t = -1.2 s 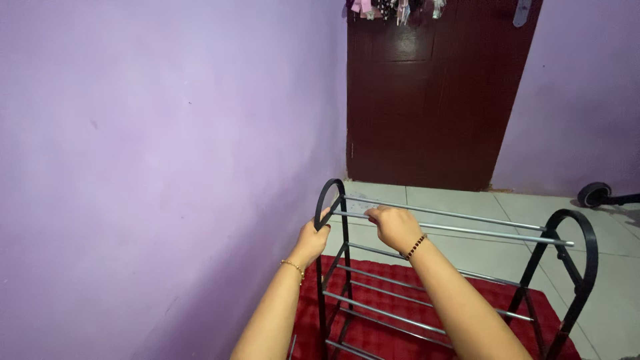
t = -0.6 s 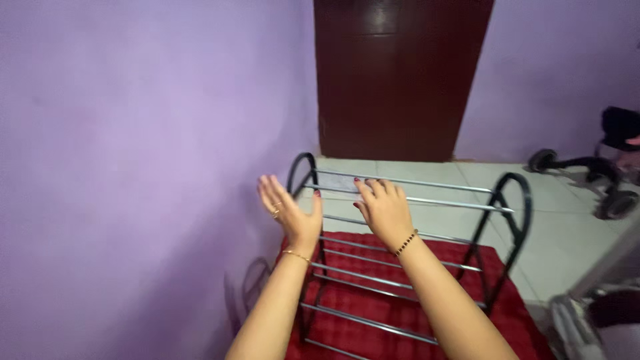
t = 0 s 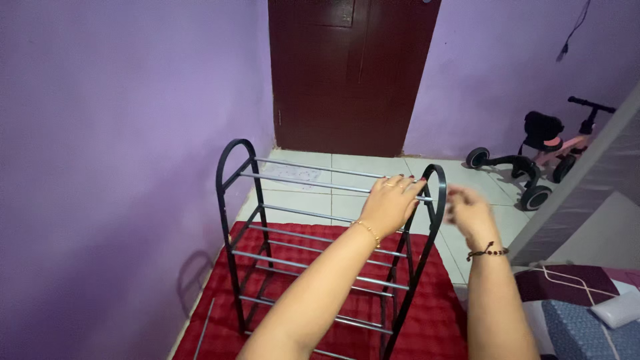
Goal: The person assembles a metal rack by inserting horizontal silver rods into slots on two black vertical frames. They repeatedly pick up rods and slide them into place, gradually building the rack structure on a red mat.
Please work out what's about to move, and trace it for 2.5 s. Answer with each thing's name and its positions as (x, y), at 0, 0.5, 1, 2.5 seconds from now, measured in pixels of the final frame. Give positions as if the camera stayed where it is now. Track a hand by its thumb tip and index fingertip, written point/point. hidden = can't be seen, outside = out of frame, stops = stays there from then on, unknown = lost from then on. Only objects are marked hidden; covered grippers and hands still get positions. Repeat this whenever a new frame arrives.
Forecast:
left hand: (416, 202)/(422, 180) (408, 203)/(421, 195) stops
right hand: (451, 192)/(443, 186) (434, 204)/(427, 199) (436, 203)/(430, 200) (428, 201)/(420, 202)

